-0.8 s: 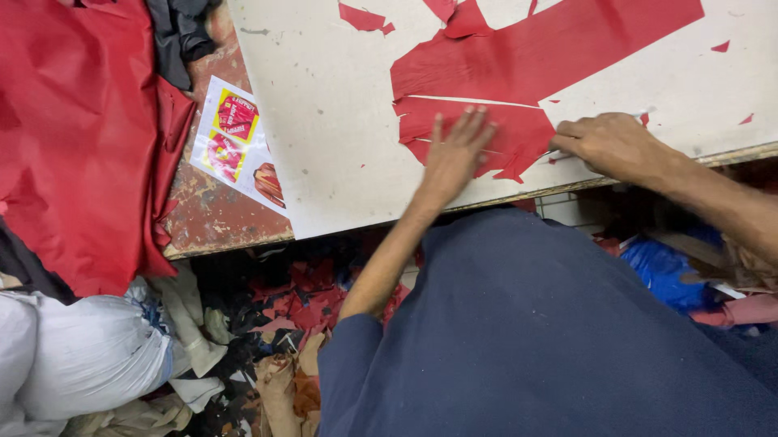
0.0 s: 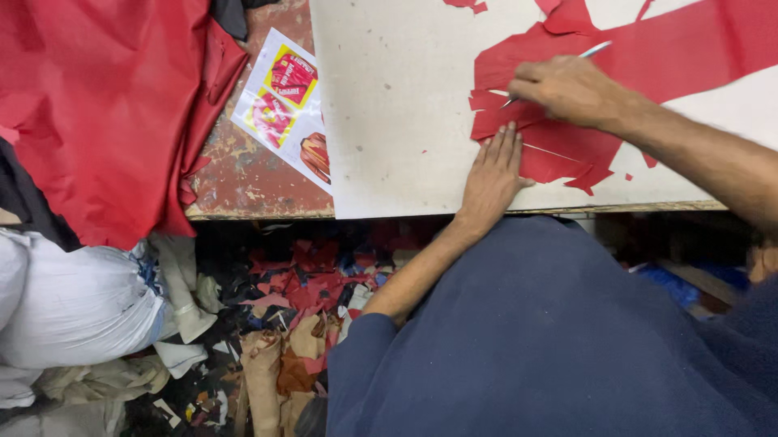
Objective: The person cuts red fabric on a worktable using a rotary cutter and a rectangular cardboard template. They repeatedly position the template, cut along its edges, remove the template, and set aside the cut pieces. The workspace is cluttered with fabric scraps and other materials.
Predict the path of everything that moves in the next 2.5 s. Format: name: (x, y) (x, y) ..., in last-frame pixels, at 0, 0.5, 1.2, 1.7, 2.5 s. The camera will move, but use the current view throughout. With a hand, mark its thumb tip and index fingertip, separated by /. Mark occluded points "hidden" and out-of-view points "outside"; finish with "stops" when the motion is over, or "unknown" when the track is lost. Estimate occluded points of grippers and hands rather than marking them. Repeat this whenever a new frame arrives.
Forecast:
blue-handled cutter: (562, 70) (536, 48) (572, 158) outside (661, 26)
long red fabric piece: (656, 58) (656, 58) (656, 58) (656, 58) (630, 71)
small red fabric panel: (562, 137) (562, 137) (535, 146) outside hidden
narrow red fabric scrap: (551, 166) (551, 166) (516, 164) (572, 153) (491, 34)
left hand: (534, 181)/(516, 132) (534, 185)/(523, 138) (486, 138)/(491, 129) (560, 94)/(560, 83) (525, 119)/(542, 56)
right hand: (542, 100)/(527, 92) (520, 100)/(507, 96) (588, 157)/(568, 147) outside (667, 40)/(666, 15)

